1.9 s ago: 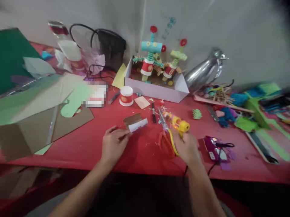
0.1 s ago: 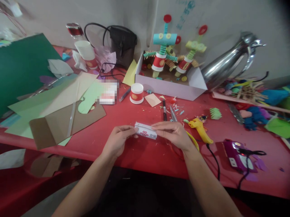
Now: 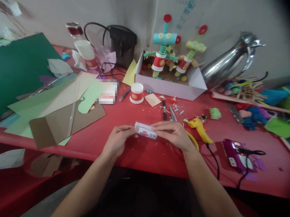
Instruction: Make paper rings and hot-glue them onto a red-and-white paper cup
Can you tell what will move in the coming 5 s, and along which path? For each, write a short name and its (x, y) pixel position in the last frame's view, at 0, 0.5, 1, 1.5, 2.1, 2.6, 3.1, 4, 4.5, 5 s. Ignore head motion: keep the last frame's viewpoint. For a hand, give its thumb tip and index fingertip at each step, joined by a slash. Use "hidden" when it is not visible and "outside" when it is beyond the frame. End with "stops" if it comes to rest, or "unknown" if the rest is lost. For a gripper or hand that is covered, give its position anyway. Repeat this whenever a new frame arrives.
white cardboard tube: (146, 131) (146, 129) (143, 121) (153, 117) (161, 114) (167, 113) (165, 115) (160, 106) (155, 111) (153, 110)
left hand: (139, 128)/(138, 131) (138, 128)/(137, 132) (134, 120)/(132, 128) (146, 118)/(147, 120) (158, 115)/(157, 114) (91, 103)/(89, 96) (90, 100)/(90, 99) (155, 111)/(147, 111) (151, 113)/(146, 110) (152, 114)/(149, 113)
right hand: (156, 133)/(152, 128) (157, 133)/(151, 131) (162, 122)/(161, 118) (162, 119)/(161, 121) (164, 118)/(162, 115) (170, 116)/(172, 112) (168, 118)/(170, 114) (163, 111)/(162, 108) (159, 116)/(157, 113) (156, 115)/(155, 113)

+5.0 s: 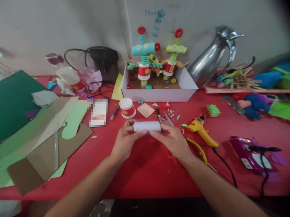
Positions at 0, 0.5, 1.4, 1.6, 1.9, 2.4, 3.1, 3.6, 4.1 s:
white cardboard tube: (147, 127) (148, 125) (141, 133) (140, 132) (145, 135) (148, 138) (148, 139) (137, 129) (142, 133)
left hand: (146, 131)/(143, 131) (143, 128)/(142, 125) (153, 143)/(145, 120) (149, 136)/(146, 127) (142, 137)/(146, 131) (145, 139)/(151, 133) (144, 138)/(149, 135) (139, 122)/(140, 123) (139, 121)/(143, 125)
right hand: (151, 131)/(149, 128) (152, 129)/(153, 130) (150, 133)/(147, 131) (149, 133)/(149, 128) (151, 134)/(153, 138) (154, 137)/(162, 142) (151, 138)/(155, 142) (157, 128)/(157, 135) (151, 134)/(145, 130)

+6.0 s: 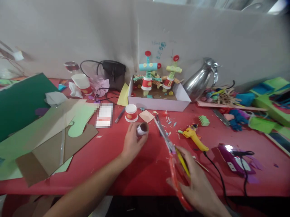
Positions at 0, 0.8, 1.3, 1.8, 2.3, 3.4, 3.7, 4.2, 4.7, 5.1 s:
white cardboard tube: (142, 129) (139, 129) (139, 130) (139, 131) (143, 135) (143, 142) (145, 144) (146, 146) (147, 139) (145, 133)
large scissors with red and yellow handles: (172, 151) (164, 152) (165, 153) (169, 152) (177, 152) (181, 155) (181, 154) (182, 156) (187, 151) (184, 152)
left hand: (145, 134)/(144, 127) (139, 135)/(141, 126) (141, 135)/(142, 127) (142, 137)/(143, 131) (145, 143)/(148, 137) (144, 154)/(150, 147) (146, 157)/(150, 151) (146, 158)/(148, 151) (152, 150)/(154, 140) (154, 140)/(146, 133)
right hand: (169, 175)/(176, 148) (165, 166)/(164, 146) (167, 165)/(164, 148) (172, 164)/(170, 147) (178, 163)/(175, 149) (187, 166)/(179, 149) (187, 165)/(181, 149) (186, 168)/(177, 156) (188, 159)/(183, 147) (183, 164)/(182, 150)

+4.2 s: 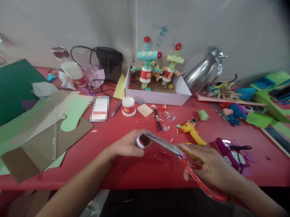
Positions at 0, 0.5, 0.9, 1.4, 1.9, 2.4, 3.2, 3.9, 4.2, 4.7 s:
white cardboard tube: (143, 141) (144, 134) (142, 128) (142, 129) (143, 129) (142, 129) (146, 128) (146, 132) (151, 131) (137, 124)
large scissors with red and yellow handles: (179, 152) (185, 146) (182, 147) (173, 150) (169, 146) (169, 148) (183, 138) (160, 124) (163, 124) (168, 138)
left hand: (142, 154)/(145, 147) (149, 146)/(152, 135) (152, 135)/(143, 128) (149, 133)/(145, 127) (146, 134)/(146, 130) (149, 133)/(145, 130) (141, 126)/(138, 126) (141, 120)/(141, 128) (149, 137)/(149, 122) (147, 130)/(142, 124)
right hand: (184, 163)/(175, 151) (185, 154)/(181, 142) (180, 159)/(180, 145) (174, 163)/(175, 147) (170, 156)/(171, 141) (171, 156)/(168, 147) (177, 145)/(178, 138) (153, 136)/(156, 121) (157, 134)/(159, 121) (162, 149)/(165, 132)

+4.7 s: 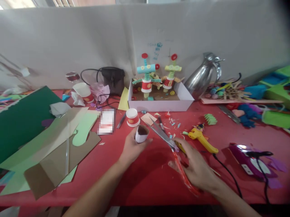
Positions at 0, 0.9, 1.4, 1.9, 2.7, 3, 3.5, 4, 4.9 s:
white cardboard tube: (142, 134) (142, 138) (145, 141) (145, 142) (143, 144) (142, 143) (148, 157) (148, 151) (152, 148)
large scissors with red and yellow handles: (174, 146) (175, 156) (182, 158) (182, 157) (193, 156) (193, 162) (185, 156) (186, 152) (183, 151)
left hand: (151, 140)/(146, 133) (147, 146)/(145, 142) (149, 151)/(147, 146) (149, 153)/(147, 148) (147, 160)/(149, 150) (147, 161)/(149, 149) (149, 181)/(153, 170) (154, 171)/(157, 155) (156, 155)/(154, 151)
right hand: (169, 159)/(171, 140) (177, 166)/(172, 149) (183, 171)/(178, 154) (180, 170)/(177, 155) (191, 167)/(185, 152) (197, 176)/(185, 158) (188, 168)/(181, 155) (186, 164)/(181, 150) (182, 164)/(181, 149)

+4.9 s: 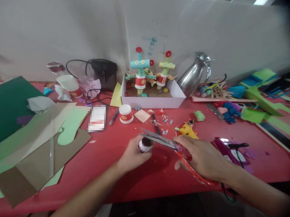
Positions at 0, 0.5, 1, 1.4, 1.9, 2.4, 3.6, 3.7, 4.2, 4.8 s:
white cardboard tube: (145, 145) (145, 149) (145, 141) (145, 146) (146, 140) (144, 145) (143, 147) (143, 147) (136, 132) (136, 134)
large scissors with red and yellow handles: (176, 146) (179, 148) (180, 147) (176, 146) (181, 146) (179, 147) (181, 149) (181, 149) (181, 142) (177, 140)
left hand: (150, 151)/(148, 147) (150, 162)/(150, 155) (151, 146)/(149, 142) (150, 156)/(152, 150) (149, 151)/(150, 139) (146, 154)/(147, 147) (143, 160)/(147, 155) (143, 161)/(146, 155) (148, 139)/(141, 129) (131, 147)/(126, 129)
right hand: (175, 158)/(174, 144) (177, 160)/(176, 147) (178, 154)/(179, 148) (172, 160)/(173, 143) (177, 158)/(180, 147) (176, 162)/(177, 144) (180, 160)/(179, 145) (180, 161)/(179, 146) (177, 148)/(182, 149) (180, 149)/(178, 141)

